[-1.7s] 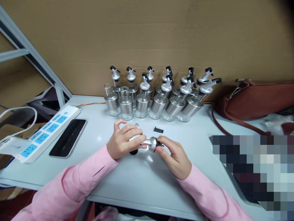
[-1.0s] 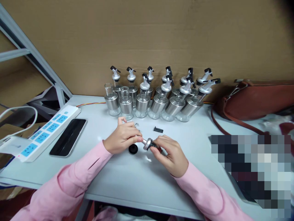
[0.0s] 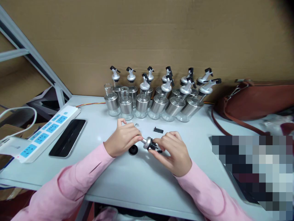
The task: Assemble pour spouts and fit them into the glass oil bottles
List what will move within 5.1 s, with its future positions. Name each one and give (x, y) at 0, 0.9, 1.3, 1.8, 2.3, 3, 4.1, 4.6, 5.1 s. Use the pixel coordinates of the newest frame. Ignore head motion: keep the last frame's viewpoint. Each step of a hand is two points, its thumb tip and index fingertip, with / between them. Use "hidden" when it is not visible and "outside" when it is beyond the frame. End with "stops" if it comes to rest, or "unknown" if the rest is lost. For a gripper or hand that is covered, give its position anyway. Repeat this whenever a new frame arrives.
silver spout body: (146, 142) (148, 141) (146, 143) (145, 144) (147, 147) (143, 148) (128, 125) (144, 123) (148, 133)
black ribbed stopper: (153, 146) (155, 141) (153, 143) (153, 143) (153, 147) (150, 149) (161, 139) (153, 139) (142, 151)
left hand: (143, 136)/(139, 139) (147, 143)/(147, 137) (150, 151)/(151, 136) (150, 151)/(150, 137) (151, 154)/(150, 141) (148, 153)/(138, 147) (134, 127)/(127, 128) (139, 134)/(139, 117) (134, 133)/(141, 120)
right hand: (150, 148)/(153, 146) (154, 143)/(155, 139) (153, 145)/(151, 139) (153, 145)/(150, 140) (153, 150)/(153, 149) (153, 152)/(151, 153) (165, 144)/(162, 140) (158, 143)/(152, 139) (150, 152)/(143, 152)

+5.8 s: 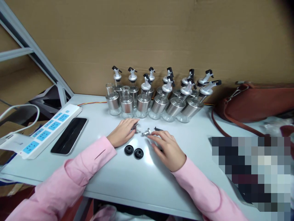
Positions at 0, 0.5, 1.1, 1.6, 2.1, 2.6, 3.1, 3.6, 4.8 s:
silver spout body: (147, 133) (142, 136) (141, 133) (139, 134) (133, 129) stops
glass oil bottle with steel sleeve: (143, 104) (143, 104) (143, 104) (143, 104) (143, 104) (143, 104) (143, 104) (143, 104) (172, 125)
silver pour spout with black stopper: (146, 85) (146, 85) (146, 85) (146, 85) (146, 85) (146, 85) (146, 85) (146, 85) (166, 107)
black spout lever: (147, 77) (147, 77) (147, 77) (147, 77) (147, 77) (147, 77) (147, 77) (147, 77) (160, 99)
left hand: (135, 130)/(140, 121) (136, 129)/(139, 126) (136, 129)/(138, 120) (141, 139)/(145, 130) (131, 136)/(138, 124) (134, 130)/(140, 118) (138, 132)/(139, 117) (137, 111)/(132, 92) (173, 117)/(162, 97)
right hand: (154, 143)/(147, 137) (151, 148)/(143, 142) (151, 150)/(141, 139) (151, 152)/(139, 143) (156, 149)/(144, 139) (161, 143)/(149, 135) (162, 140)/(152, 133) (173, 131)/(176, 116) (163, 131)/(176, 113)

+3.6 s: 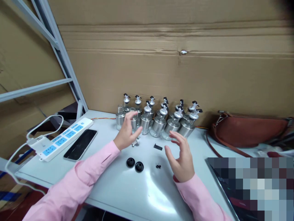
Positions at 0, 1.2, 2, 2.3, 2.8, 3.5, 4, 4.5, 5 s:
glass oil bottle with steel sleeve: (146, 123) (169, 141) (166, 150) (166, 152) (170, 147) (167, 147) (167, 144) (159, 133) (147, 125)
silver pour spout with black stopper: (147, 108) (160, 123) (156, 132) (153, 134) (159, 133) (153, 125) (148, 121) (146, 119) (142, 117)
black spout lever: (149, 104) (157, 118) (152, 126) (148, 128) (153, 131) (149, 120) (142, 117) (139, 117) (138, 116)
left hand: (141, 126)/(138, 112) (165, 131)/(158, 117) (171, 143)/(162, 138) (162, 151)/(156, 140) (173, 142)/(172, 138) (161, 125)/(166, 131) (164, 126)/(156, 124) (164, 125)/(153, 121) (152, 119)/(145, 118)
right hand: (168, 145)/(170, 132) (161, 146)/(171, 131) (161, 154)/(164, 139) (162, 156)/(163, 141) (164, 152)/(168, 136) (163, 152)/(166, 137) (160, 151)/(170, 134) (164, 148)/(177, 131) (167, 146)/(172, 133)

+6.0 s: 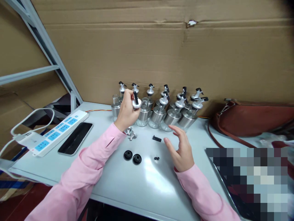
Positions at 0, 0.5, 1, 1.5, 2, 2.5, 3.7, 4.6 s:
silver spout body: (131, 136) (140, 138) (149, 140) (141, 141) hidden hidden (135, 134) (135, 134)
silver pour spout with black stopper: (136, 103) (131, 132) (134, 135) (135, 140) (133, 135) (137, 139) (143, 152) (145, 154)
black spout lever: (136, 97) (129, 128) (132, 132) (133, 137) (131, 133) (142, 133) (149, 148) (152, 149)
left hand: (139, 104)/(137, 98) (135, 134)/(133, 129) (139, 139)/(139, 131) (142, 145)/(145, 137) (139, 137)/(139, 133) (135, 142)/(136, 135) (154, 166)/(144, 150) (154, 161)/(142, 156)
right hand: (165, 138)/(169, 127) (163, 139)/(164, 130) (159, 142)/(156, 139) (150, 154)/(142, 145) (150, 153)/(146, 144) (155, 148)/(151, 142) (146, 153)/(149, 144) (152, 150)/(150, 146)

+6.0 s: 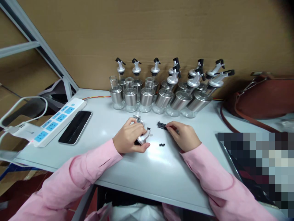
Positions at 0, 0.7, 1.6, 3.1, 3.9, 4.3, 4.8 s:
black spout lever: (163, 128) (161, 126) (160, 126) (158, 125) stops
left hand: (150, 142)/(142, 139) (150, 143)/(144, 138) (147, 136)/(149, 132) (148, 138)/(150, 134) stops
right hand: (169, 127)/(165, 128) (166, 129)/(163, 128) (163, 131)/(162, 128) (162, 132)/(158, 128) (161, 134)/(157, 127) (160, 134)/(155, 129) (159, 136)/(155, 129)

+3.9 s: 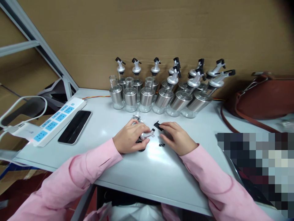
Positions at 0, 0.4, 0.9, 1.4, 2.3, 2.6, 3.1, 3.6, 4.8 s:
silver pour spout with black stopper: (146, 135) (146, 135) (146, 135) (147, 134) (149, 141) stops
left hand: (148, 139)/(150, 134) (148, 138)/(150, 134) (148, 138)/(150, 133) (146, 136)/(150, 134) (152, 141)/(154, 140) (152, 143)/(154, 142) (151, 143)/(153, 145) (151, 144)/(154, 145) (153, 146)/(154, 143)
right hand: (161, 134)/(156, 127) (160, 134)/(155, 129) (159, 136)/(154, 129) (161, 133)/(156, 128) (157, 142)/(152, 142) (155, 143)/(151, 143) (155, 144)/(151, 146) (155, 144)/(151, 145) (154, 148)/(150, 145)

